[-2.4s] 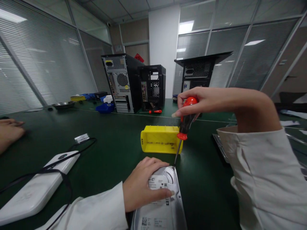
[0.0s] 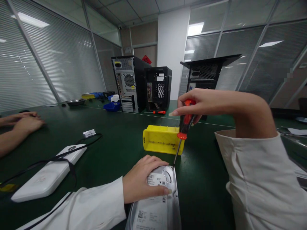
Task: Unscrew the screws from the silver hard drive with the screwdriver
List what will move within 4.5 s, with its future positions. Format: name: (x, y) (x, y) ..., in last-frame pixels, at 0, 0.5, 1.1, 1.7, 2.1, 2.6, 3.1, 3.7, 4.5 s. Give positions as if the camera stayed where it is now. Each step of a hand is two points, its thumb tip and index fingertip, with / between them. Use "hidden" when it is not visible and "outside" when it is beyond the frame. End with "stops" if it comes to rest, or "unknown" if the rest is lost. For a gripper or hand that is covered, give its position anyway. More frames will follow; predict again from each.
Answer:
red and black screwdriver: (184, 127) (181, 128) (179, 128) (178, 129) (178, 128) (179, 132) (176, 130) (173, 130) (172, 131)
right hand: (176, 116)/(182, 117) (177, 112)/(172, 115) (173, 104)/(168, 111) (171, 110)/(171, 118) (173, 97)/(167, 110) (174, 112)/(167, 119) (170, 107)/(168, 117) (168, 108)/(162, 115) (172, 119)/(164, 118)

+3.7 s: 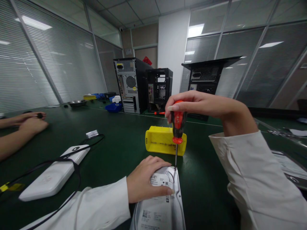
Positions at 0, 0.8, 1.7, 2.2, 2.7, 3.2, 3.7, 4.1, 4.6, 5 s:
red and black screwdriver: (178, 130) (177, 132) (184, 132) (176, 132) (178, 131) (169, 125) (169, 125) (169, 126) (170, 124) (178, 118)
right hand: (173, 110)/(167, 116) (177, 120)/(168, 120) (176, 127)/(175, 129) (175, 130)/(163, 124) (177, 126)/(171, 121) (176, 129)/(165, 119) (174, 130)/(164, 120) (173, 132)/(163, 123) (175, 128)/(166, 118) (184, 117)/(176, 106)

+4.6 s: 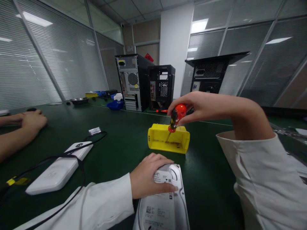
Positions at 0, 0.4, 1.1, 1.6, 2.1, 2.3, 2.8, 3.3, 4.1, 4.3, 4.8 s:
red and black screwdriver: (175, 122) (182, 116) (177, 117) (176, 118) (176, 118) (176, 117) (169, 123) (169, 123) (174, 116) (176, 109) (228, 74)
small black screw: hidden (164, 145) (157, 152) (157, 152) (158, 152) (158, 152) hidden hidden hidden (157, 134) hidden
left hand: (176, 192)/(175, 163) (162, 163)/(162, 157) (160, 156)/(159, 152) (161, 158)/(159, 154) (161, 156)/(160, 156) (160, 156)/(160, 156) (157, 152)/(158, 153) (157, 152)/(158, 154) (157, 151)/(160, 148) (155, 149)/(158, 148) (154, 149)/(152, 158)
right hand: (180, 126)/(170, 115) (190, 115)/(181, 103) (185, 114)/(175, 102) (185, 115)/(175, 103) (184, 115)/(173, 103) (184, 115)/(174, 104) (171, 127)/(164, 118) (172, 127)/(164, 118) (180, 120)/(172, 107) (184, 111)/(177, 96) (258, 25)/(238, 46)

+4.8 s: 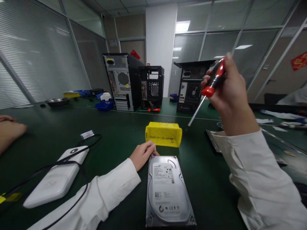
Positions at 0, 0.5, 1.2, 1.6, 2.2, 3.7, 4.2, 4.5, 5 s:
red and black screwdriver: (213, 84) (201, 151) (219, 179) outside outside (186, 122) (176, 131) (174, 133) (176, 131)
small black screw: hidden hidden hidden hidden hidden (157, 148) (157, 160) (157, 156) (156, 158)
left hand: (156, 145)/(155, 153) (156, 151)/(154, 157) (161, 183)/(161, 187) (160, 210)/(156, 205) (157, 178)/(160, 179) (153, 166)/(155, 167) (153, 167)/(156, 166) (152, 162)/(153, 164) (151, 164)/(153, 164)
right hand: (230, 53)/(219, 65) (205, 134)/(201, 138) (211, 159)/(201, 160) outside/(203, 193) outside/(188, 191) (184, 112)/(177, 126) (170, 124)/(169, 134) (167, 127)/(167, 136) (169, 124)/(169, 133)

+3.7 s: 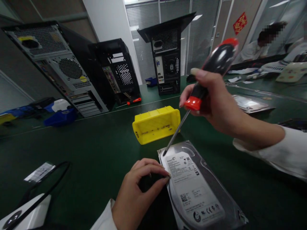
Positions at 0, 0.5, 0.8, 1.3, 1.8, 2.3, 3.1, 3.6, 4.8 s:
red and black screwdriver: (201, 89) (192, 111) (185, 116) (191, 111) (188, 112) (189, 114) (185, 118) (188, 114) (184, 120)
small black screw: (165, 153) (173, 173) (176, 172) (170, 168) (166, 174) (164, 174) (169, 177) (166, 175) (168, 174)
left hand: (165, 177)/(169, 177) (166, 178)/(168, 173) (161, 172)/(163, 172) (160, 175)/(164, 173) (163, 176)/(167, 175) (162, 177)/(164, 177) (162, 179)/(168, 177) (162, 178)/(167, 173) (162, 176)/(167, 177)
right hand: (193, 70)/(184, 102) (179, 101)/(178, 121) (172, 109)/(173, 125) (175, 102)/(177, 120) (176, 101)/(176, 121) (173, 106)/(176, 124) (171, 113)/(173, 128) (174, 105)/(176, 124) (168, 118)/(172, 129)

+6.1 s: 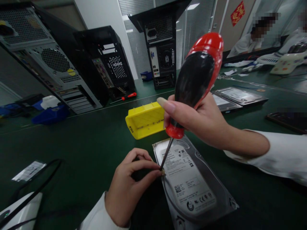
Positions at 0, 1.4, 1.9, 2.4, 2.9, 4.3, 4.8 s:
left hand: (160, 170)/(163, 170) (159, 175)/(162, 171) (158, 174)/(162, 170) (158, 171)/(162, 171) (156, 170)/(162, 170) (158, 174)/(163, 170) (160, 179)/(162, 172)

